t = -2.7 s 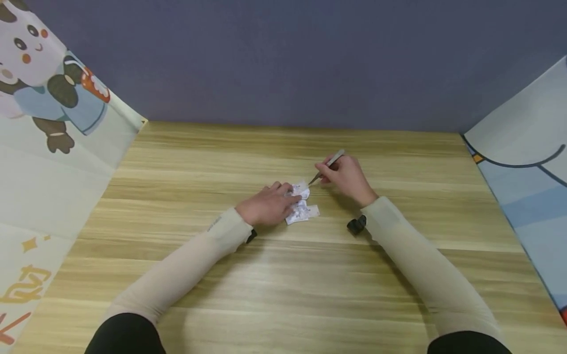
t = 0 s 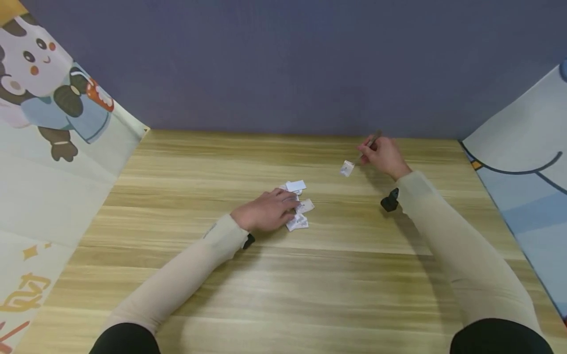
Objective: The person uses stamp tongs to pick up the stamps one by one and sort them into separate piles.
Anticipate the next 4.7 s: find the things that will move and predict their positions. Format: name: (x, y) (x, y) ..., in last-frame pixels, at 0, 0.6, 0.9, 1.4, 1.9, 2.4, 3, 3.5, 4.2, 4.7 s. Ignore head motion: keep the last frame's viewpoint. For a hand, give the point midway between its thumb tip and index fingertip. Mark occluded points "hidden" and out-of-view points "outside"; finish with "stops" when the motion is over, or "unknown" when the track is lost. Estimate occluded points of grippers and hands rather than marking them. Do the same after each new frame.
metal stamp tongs: (368, 148) (367, 151) (343, 180) (331, 186) (331, 185) (334, 183) (330, 163) (297, 152) (263, 154) (260, 155)
small white paper stamp: (306, 206) (306, 206) (306, 206) (306, 206) (307, 203) (309, 200) (301, 179) (272, 169) (248, 172) (245, 172)
left hand: (300, 210) (298, 214) (298, 214) (300, 214) (300, 214) (304, 214) (285, 198) (259, 189) (247, 187) (245, 187)
right hand: (364, 150) (359, 155) (338, 182) (327, 189) (326, 188) (329, 185) (323, 164) (291, 153) (261, 155) (258, 154)

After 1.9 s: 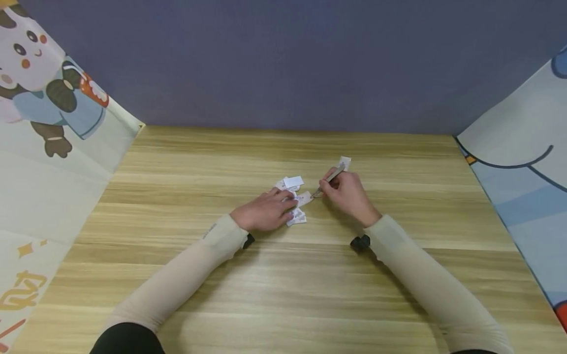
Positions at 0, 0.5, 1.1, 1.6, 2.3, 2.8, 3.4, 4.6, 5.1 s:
metal stamp tongs: (329, 180) (331, 179) (328, 158) (294, 147) (261, 150) (258, 151) (302, 140) (317, 175) (321, 173)
small white paper stamp: (305, 199) (307, 195) (299, 175) (270, 164) (246, 168) (242, 168) (243, 163) (241, 168) (241, 168)
left hand: (298, 209) (302, 209) (283, 194) (257, 185) (245, 183) (243, 183) (256, 179) (290, 197) (292, 197)
right hand: (324, 184) (327, 180) (321, 159) (289, 149) (258, 151) (256, 150) (297, 143) (314, 178) (318, 174)

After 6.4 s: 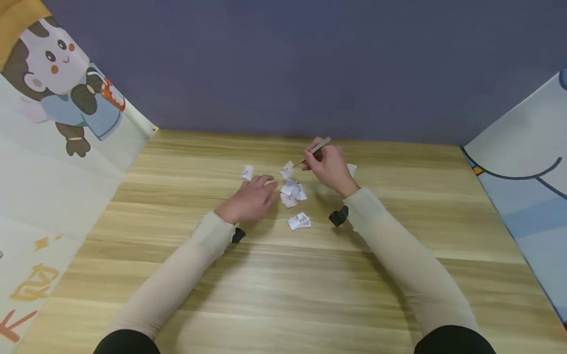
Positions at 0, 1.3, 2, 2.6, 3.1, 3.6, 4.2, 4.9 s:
metal stamp tongs: (312, 151) (264, 154) (301, 149) (316, 174) (331, 178) (378, 150) (379, 151) (372, 152)
small white paper stamp: (287, 170) (249, 172) stops
left hand: (279, 190) (252, 186) (265, 184) (286, 200) (293, 203) (300, 197) (348, 181) (344, 179)
right hand: (307, 153) (262, 155) (297, 153) (312, 178) (329, 179) (372, 150) stops

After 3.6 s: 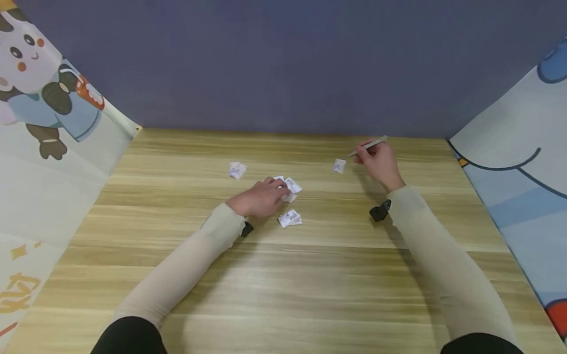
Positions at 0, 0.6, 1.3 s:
left hand: (290, 196) (337, 179) (333, 176)

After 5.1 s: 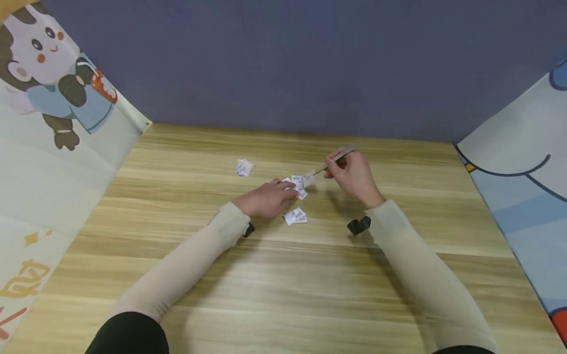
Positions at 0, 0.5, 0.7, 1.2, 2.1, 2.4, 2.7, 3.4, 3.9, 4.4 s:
metal stamp tongs: (333, 160) (286, 147) (265, 144) (253, 151) (315, 166) (320, 173) (318, 175) (357, 157) (357, 164) (368, 158)
small white paper stamp: (307, 180) (265, 170) (247, 170) (241, 172) stops
small white paper stamp: hidden (296, 187) (296, 187) (296, 187) (296, 187) (296, 187) (298, 193) (334, 181) (341, 185) (343, 187)
left hand: (296, 197) (252, 175) (241, 175) (241, 184) (281, 194) (291, 195) (292, 198) (314, 197) (335, 200) (338, 197)
right hand: (328, 161) (281, 149) (262, 147) (250, 153) (311, 169) (318, 175) (315, 176) (351, 161) (354, 167) (361, 159)

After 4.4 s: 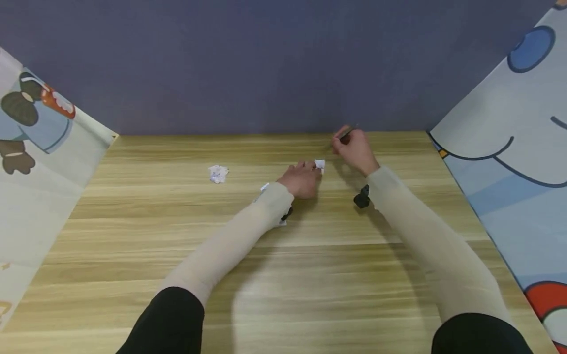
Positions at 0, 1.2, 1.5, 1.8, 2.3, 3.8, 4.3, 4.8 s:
metal stamp tongs: (342, 137) (288, 172) (293, 168) (314, 154) (339, 149) (305, 171) (303, 175) (331, 157)
small white paper stamp: (278, 196) (278, 196) (278, 194) (292, 176) (319, 168) hidden hidden (318, 175)
small white paper stamp: hidden hidden hidden (284, 192) hidden (286, 192) (285, 194) (307, 176)
left hand: (319, 179) (270, 203) (269, 203) (279, 190) (314, 182) (279, 204) (277, 209) (291, 195)
right hand: (336, 138) (285, 177) (289, 174) (310, 155) (335, 149) (302, 175) (299, 177) (326, 158)

